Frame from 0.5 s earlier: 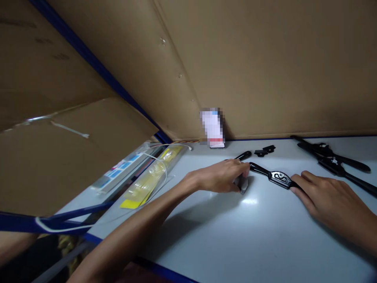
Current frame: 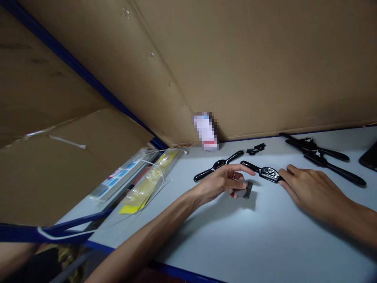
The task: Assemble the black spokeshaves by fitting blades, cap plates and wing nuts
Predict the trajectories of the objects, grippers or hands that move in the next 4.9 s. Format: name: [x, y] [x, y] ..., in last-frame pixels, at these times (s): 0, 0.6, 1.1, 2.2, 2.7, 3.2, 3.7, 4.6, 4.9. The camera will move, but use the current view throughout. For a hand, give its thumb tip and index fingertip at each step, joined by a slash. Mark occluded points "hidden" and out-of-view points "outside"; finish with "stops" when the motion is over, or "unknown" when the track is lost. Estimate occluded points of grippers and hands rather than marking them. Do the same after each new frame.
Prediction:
black spokeshave body: [270, 174] [271, 182] [272, 193] stops
slotted steel blade: [247, 189] [253, 202] [255, 200] [272, 188] stops
left hand: [250, 188]/[253, 179] [254, 195]/[250, 198] [255, 194]/[249, 198] [244, 180]/[256, 176] [245, 180]/[257, 175] [244, 180]/[257, 176] [246, 180]/[257, 175] [215, 182]/[224, 180] [219, 182]/[229, 178]
right hand: [285, 180]/[284, 182] [285, 189]/[286, 194] [274, 192]/[277, 200] [278, 183]/[291, 194] [276, 181]/[292, 193] [276, 182]/[290, 193] [275, 179]/[294, 189] [278, 175]/[290, 187] [283, 185]/[304, 193]

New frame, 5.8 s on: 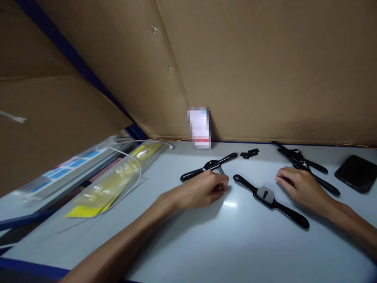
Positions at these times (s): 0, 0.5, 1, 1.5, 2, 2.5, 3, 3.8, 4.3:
black cap plate: [253, 152] [253, 152] [247, 161] [250, 158] [281, 175] [262, 192] [261, 194] [261, 199] [261, 199]
silver wing nut: hidden hidden hidden hidden hidden [223, 189] [222, 189] [237, 202] [251, 214]
black cap plate: [245, 155] [245, 155] [239, 163] [234, 164] stops
left hand: [221, 191]/[219, 196] [221, 190]/[224, 194] [218, 191]/[221, 196] [220, 191]/[222, 195] [222, 190]/[220, 195] [223, 190]/[221, 196] [222, 190]/[220, 196] [223, 191]/[223, 196] [252, 212]/[248, 215]
right hand: [276, 178]/[280, 186] [266, 165]/[267, 168] [243, 163]/[248, 162] [243, 153]/[255, 156] [280, 174]/[284, 174] [269, 191]/[275, 199] [267, 189]/[273, 199] [286, 218]/[292, 215] [258, 207]/[257, 210]

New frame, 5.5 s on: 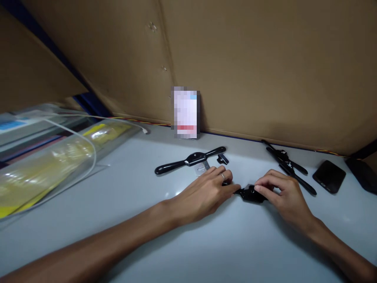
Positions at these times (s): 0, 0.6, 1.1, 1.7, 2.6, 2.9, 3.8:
black spokeshave body: [252, 195] [251, 199] [251, 199] [257, 207] [256, 212] stops
silver wing nut: [253, 188] [251, 191] [249, 191] [256, 198] [253, 203] stops
left hand: [232, 190]/[240, 189] [225, 192]/[240, 192] [221, 193]/[241, 194] [222, 205]/[241, 204] [240, 216]/[239, 211] [237, 211]/[237, 212] [237, 209]/[238, 211]
right hand: [257, 186]/[255, 193] [255, 190]/[252, 197] [253, 188]/[248, 196] [251, 194]/[257, 200] [254, 200]/[256, 206] [258, 196]/[261, 205] [257, 205]/[254, 215]

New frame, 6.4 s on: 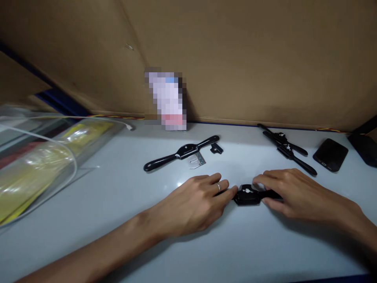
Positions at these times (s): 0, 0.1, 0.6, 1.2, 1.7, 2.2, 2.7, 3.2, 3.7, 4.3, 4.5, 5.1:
left hand: [222, 199]/[236, 192] [221, 199]/[240, 185] [221, 198]/[242, 186] [223, 200]/[234, 195] [222, 200]/[232, 199] [222, 200]/[235, 196] [221, 201]/[242, 187] [221, 199]/[241, 186] [220, 200]/[233, 196] [228, 201]/[224, 199] [230, 202]/[223, 198] [230, 199]/[233, 187]
right hand: [267, 197]/[258, 194] [267, 197]/[255, 191] [267, 197]/[254, 193] [267, 196]/[265, 198] [267, 196]/[266, 198] [268, 197]/[266, 198] [267, 197]/[254, 194] [267, 198]/[255, 195] [267, 197]/[254, 194] [262, 193]/[264, 198] [260, 195]/[260, 199] [262, 196]/[260, 196]

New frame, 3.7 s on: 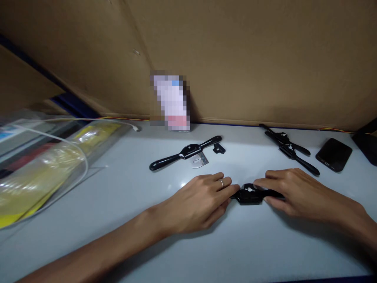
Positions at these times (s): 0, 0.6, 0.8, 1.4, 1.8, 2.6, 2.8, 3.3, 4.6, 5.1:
black spokeshave body: [250, 197] [245, 195] stops
black cap plate: [250, 194] [245, 192] [243, 193] [244, 194] [245, 192] [245, 192] [245, 192] [242, 191] stops
silver wing nut: [249, 189] [245, 188] stops
left hand: [223, 199]/[235, 195] [231, 199]/[226, 198] [233, 201]/[226, 197] [233, 198]/[236, 187] [232, 196]/[237, 186] [234, 197]/[236, 187] [234, 197]/[236, 187] [235, 196]/[234, 191] [236, 194]/[236, 190] [233, 193]/[231, 191]
right hand: [269, 196]/[256, 194] [264, 193]/[266, 198] [262, 195]/[262, 198] [264, 195]/[263, 196] [266, 194]/[254, 192] [265, 194]/[254, 192] [263, 192]/[260, 194] [245, 183]/[253, 196] [249, 188]/[249, 190] [245, 189]/[251, 193]

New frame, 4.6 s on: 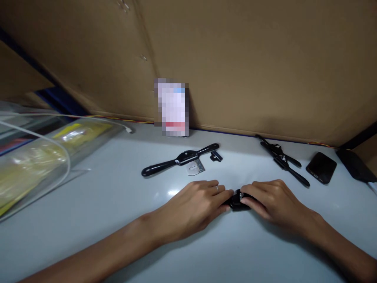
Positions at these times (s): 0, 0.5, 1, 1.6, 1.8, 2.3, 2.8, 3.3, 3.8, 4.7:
black spokeshave body: [239, 203] [241, 204] [243, 201] [242, 200] [242, 199] [260, 192] [271, 165] [273, 162] [272, 161] [273, 164]
black cap plate: [238, 200] [237, 201] [240, 198] [242, 196] [242, 195] [258, 189] [271, 162] [272, 159] hidden hidden
silver wing nut: [242, 195] [240, 196] [243, 193] [241, 192] [241, 191] [258, 186] [272, 160] [272, 157] hidden hidden
black spokeshave body: [187, 157] [187, 157] [187, 157] [187, 157] [187, 157] [187, 157] [186, 154] [190, 149] [225, 199] [232, 201]
left hand: [232, 204]/[231, 200] [229, 203]/[227, 200] [231, 202]/[229, 198] [228, 201]/[229, 197] [227, 200]/[228, 199] [226, 189]/[228, 181] [186, 154]/[187, 154] [186, 150]/[188, 152] [221, 196]/[223, 198] [232, 204]/[237, 188]
right hand: [245, 197]/[244, 199] [241, 199]/[246, 202] [242, 195]/[245, 201] [257, 189]/[258, 194] [260, 195]/[258, 197] [278, 192]/[270, 193] [285, 174]/[279, 177] [282, 168]/[280, 172] [276, 162]/[274, 164] [160, 171]/[154, 170]

